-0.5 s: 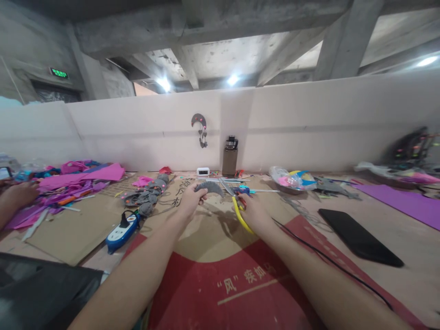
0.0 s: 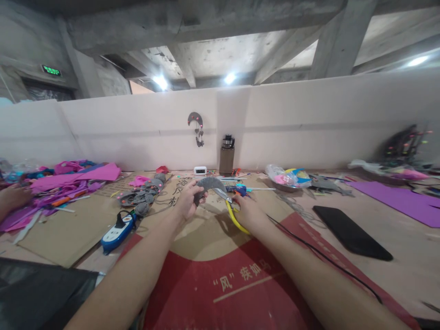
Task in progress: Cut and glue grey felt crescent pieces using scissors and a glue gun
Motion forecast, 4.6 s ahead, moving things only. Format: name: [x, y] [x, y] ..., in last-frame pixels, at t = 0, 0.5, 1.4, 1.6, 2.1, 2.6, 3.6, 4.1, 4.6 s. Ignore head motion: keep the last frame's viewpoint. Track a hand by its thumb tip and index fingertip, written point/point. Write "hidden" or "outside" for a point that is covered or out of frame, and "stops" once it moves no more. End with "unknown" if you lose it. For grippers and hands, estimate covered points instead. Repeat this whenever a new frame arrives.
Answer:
yellow-handled scissors: [229, 202] [225, 213] [230, 212] stops
grey felt crescent: [208, 184] [209, 187] [219, 191] [220, 196] [222, 201] stops
left hand: [206, 190]/[204, 183] [204, 187]/[206, 185] [216, 191]/[213, 194] [222, 197]/[218, 201] [226, 204]/[221, 209] [225, 203]/[224, 207] stops
right hand: [233, 210]/[231, 201] [229, 205]/[227, 202] [231, 194]/[230, 192] [232, 194]/[232, 183] [227, 203]/[227, 205] [231, 199]/[227, 205] [228, 202]/[225, 204] [232, 200]/[226, 202] [228, 201]/[225, 203]

